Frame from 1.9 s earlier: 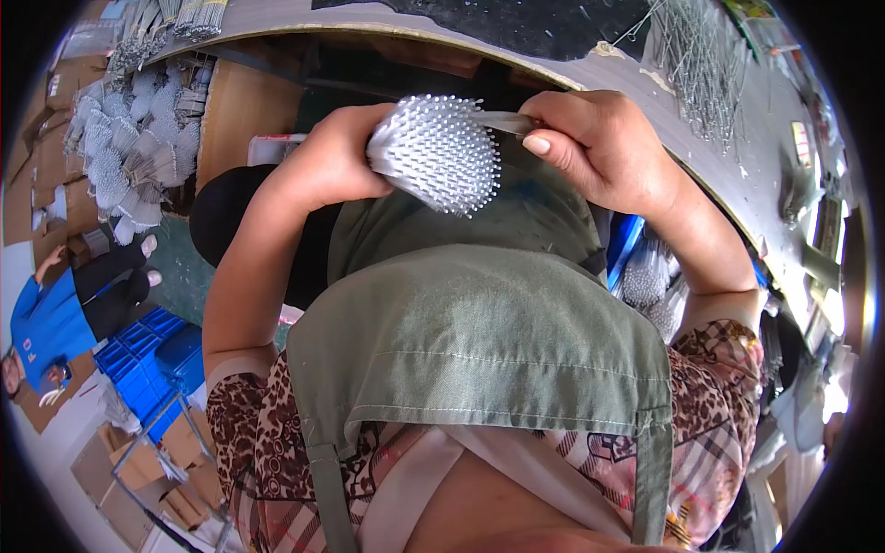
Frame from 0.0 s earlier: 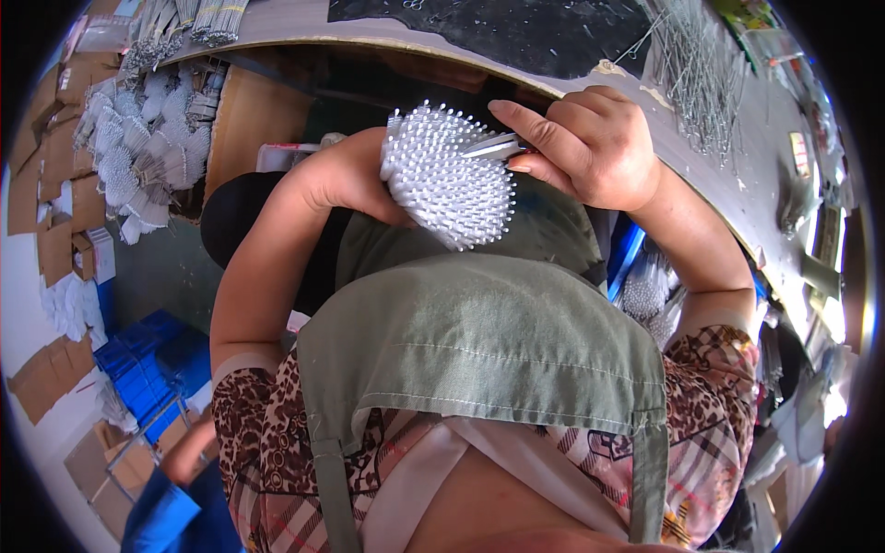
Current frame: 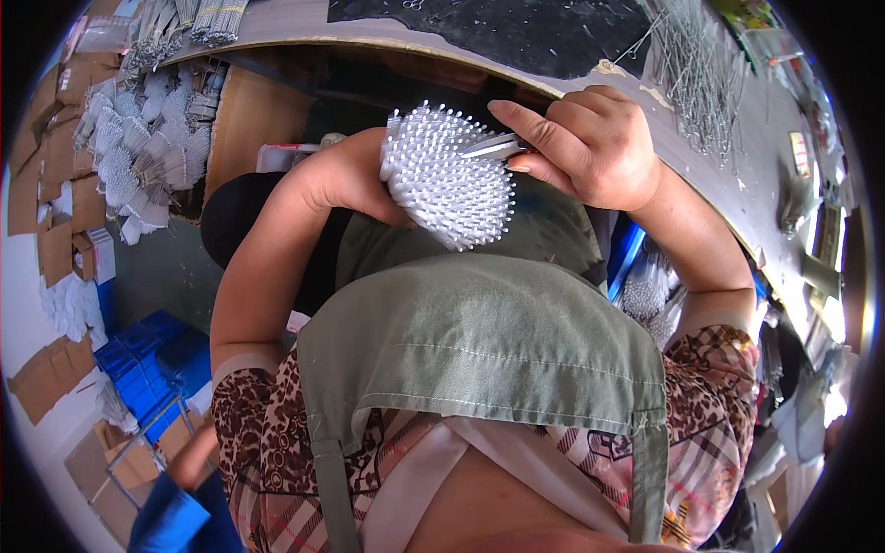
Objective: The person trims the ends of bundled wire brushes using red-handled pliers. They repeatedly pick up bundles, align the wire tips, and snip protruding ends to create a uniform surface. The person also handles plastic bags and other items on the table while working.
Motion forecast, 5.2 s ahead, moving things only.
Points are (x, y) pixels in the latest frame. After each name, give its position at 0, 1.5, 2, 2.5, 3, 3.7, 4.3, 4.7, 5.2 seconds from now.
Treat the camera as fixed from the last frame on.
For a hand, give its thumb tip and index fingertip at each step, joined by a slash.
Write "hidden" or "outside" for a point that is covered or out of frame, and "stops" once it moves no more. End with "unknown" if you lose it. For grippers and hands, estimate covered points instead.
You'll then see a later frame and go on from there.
bundle of white-bristled wire brushes: (448, 176) (462, 159) (453, 171) (482, 162) (473, 163) (541, 142) (552, 157) (580, 154) (568, 147)
red-handled snips: (501, 145) (519, 111) (487, 138) (508, 141) (509, 140) hidden hidden hidden hidden
left hand: (416, 225)/(457, 170) (430, 210)/(458, 161) (437, 208)/(456, 154) (456, 201)/(465, 159) (458, 208)/(474, 148) (516, 187)/(528, 139) (519, 193)/(539, 145) (540, 190)/(566, 147) (531, 186)/(555, 140)
right hand: (524, 171)/(502, 108) (502, 136)/(501, 127) (507, 152)/(499, 131) (526, 150)/(513, 123) (514, 153)/(507, 137) unknown

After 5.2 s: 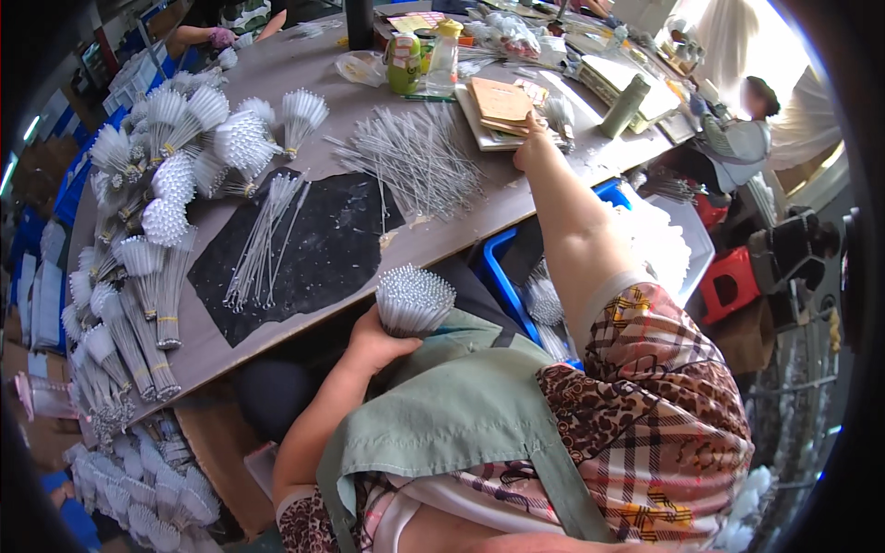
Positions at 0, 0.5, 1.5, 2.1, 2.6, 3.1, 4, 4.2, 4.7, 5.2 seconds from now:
bundle of white-bristled wire brushes: (415, 300) (413, 303) (386, 315) (347, 311) (370, 310) (320, 277) (327, 258) (324, 260) stops
stack of brown notebooks: (501, 106) (505, 102) (534, 76) (499, 22) (479, 42) (457, 54) (512, 79) (508, 81) (493, 70) (494, 70)
left hand: (419, 342)/(406, 304) (416, 343)/(403, 306) (403, 353)/(387, 318) (385, 338)/(364, 315) (388, 336)/(375, 309) (364, 313)/(338, 275) (340, 267)/(339, 252) stops
right hand: (527, 110)/(527, 131) (524, 115)/(524, 119) (547, 96)/(545, 95) (517, 38)/(517, 38) (507, 60)/(499, 64) (474, 59)/(465, 69) (519, 91)/(536, 77) (512, 88)/(527, 79) (491, 70)/(504, 69) (492, 64)/(502, 73)

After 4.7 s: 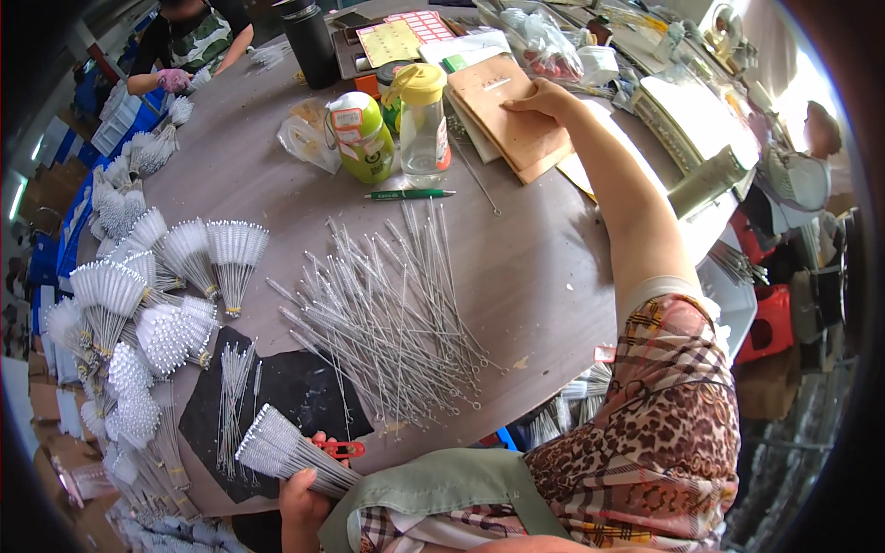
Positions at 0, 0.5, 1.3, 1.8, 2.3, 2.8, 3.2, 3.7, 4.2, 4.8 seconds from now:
stack of brown notebooks: (509, 111) (511, 112) (538, 66) (451, 39) (459, 36) stops
clear plastic bag of fruit: (546, 44) (546, 44) (546, 44) (546, 44) (537, 43) (562, 30) (588, 47) (600, 38) (601, 21) (579, 45)
left hand: (311, 474)/(309, 441) (312, 475)/(309, 441) (311, 477)/(308, 446) (310, 486)/(303, 458) (304, 479)/(301, 451) (307, 476)/(304, 446) (305, 467)/(303, 438) (307, 462)/(311, 435) stops
right hand: (506, 106)/(527, 96) (509, 96)/(523, 106) (550, 18)/(545, 22) (481, 30)/(500, 32) (538, 49)/(552, 41) (559, 43)/(577, 42) (592, 88)/(591, 70) (590, 48)/(587, 47) (590, 51)/(569, 43) (574, 71)/(554, 65)

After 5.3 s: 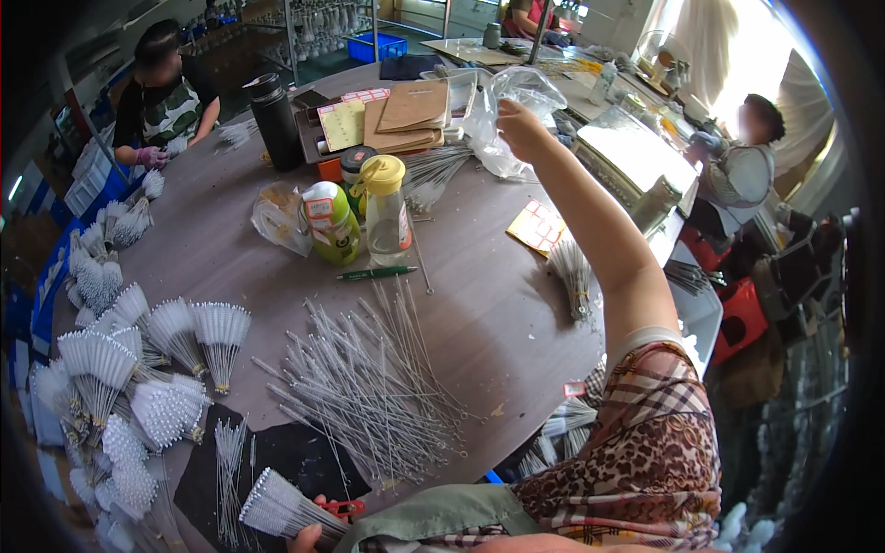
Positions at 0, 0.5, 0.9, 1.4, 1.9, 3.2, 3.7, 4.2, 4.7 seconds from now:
bundle of white-bristled wire brushes: (288, 508) (288, 509) (287, 514) (289, 516) (293, 509) (298, 503) (289, 508) (302, 507) (299, 551)
red-handled snips: (342, 508) (344, 510) (343, 513) (344, 513) (347, 509) (352, 510) (346, 514) (345, 505) (337, 541)
clear plastic bag of fruit: (506, 124) (526, 139) (525, 139) (529, 145) (529, 144) (531, 121) (500, 106) (496, 119) (496, 119)
small round red fruit: hidden hidden hidden hidden hidden hidden hidden (435, 203) (370, 542)
right hand: (496, 123)/(497, 105) (503, 137)/(505, 139) (496, 153)/(503, 147) (512, 145)/(516, 132) (510, 137)/(511, 131) (508, 131)/(520, 126) (469, 124)/(476, 118) (449, 226)/(415, 167) outside/(336, 513)

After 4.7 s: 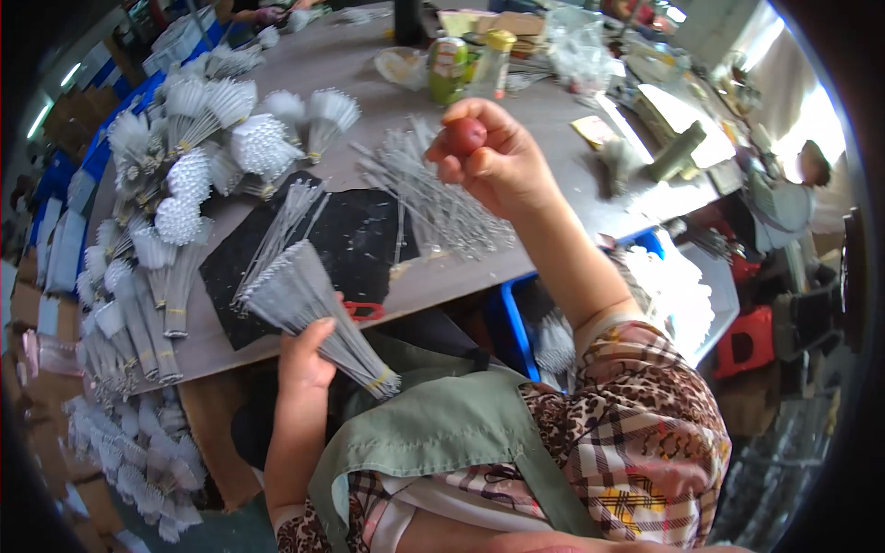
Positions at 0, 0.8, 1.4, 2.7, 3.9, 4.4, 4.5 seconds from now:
bundle of white-bristled wire brushes: (315, 312) (279, 335) (281, 345) (271, 359) (316, 396) (338, 399) (330, 393)
red-handled snips: (359, 310) (323, 332) (317, 335) (312, 346) (380, 398) (342, 332) (346, 331)
small round red fruit: (465, 135) outside outside hidden hidden hidden hidden
left hand: (324, 324)/(326, 296) (296, 344)/(292, 321) (289, 354)/(285, 326) (285, 358)/(277, 340) (353, 421)/(331, 386) (311, 385)/(325, 370) (312, 384)/(322, 369)
right hand: (471, 154)/(445, 118) outside outside (651, 142)/(656, 134) (335, 362)/(336, 368) (346, 352)/(333, 355) (349, 361)/(324, 344)

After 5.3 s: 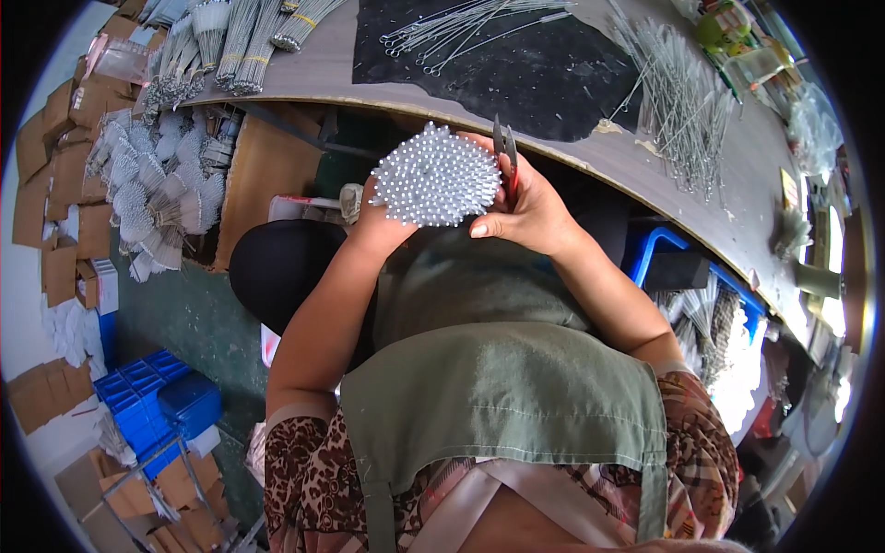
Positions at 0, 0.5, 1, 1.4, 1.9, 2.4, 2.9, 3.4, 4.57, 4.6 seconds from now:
bundle of white-bristled wire brushes: (436, 177) (433, 177) (444, 182) (447, 182) (448, 183) (429, 180) (424, 192) (451, 225) (444, 238) (443, 238)
red-handled snips: (507, 162) (538, 151) (486, 218) (485, 212) (482, 211) (524, 171) (524, 156) (541, 210) (513, 213) (512, 213)
left hand: (438, 179)/(438, 149) (419, 172)/(426, 147) (433, 184)/(422, 154) (434, 187)/(424, 158) (437, 190)/(427, 159) (432, 176)/(447, 155) (456, 199)/(453, 192) (441, 227)/(444, 182) (436, 195)/(456, 194) (435, 196)/(455, 194)
right hand: (469, 235)/(464, 138) (549, 171)/(531, 168) (509, 227)/(511, 220) (507, 221)/(508, 211) (504, 219)/(505, 209) (557, 183)/(521, 208) (545, 161)/(491, 173) (569, 201)/(539, 234) (534, 213)/(524, 241) (534, 213)/(523, 240)

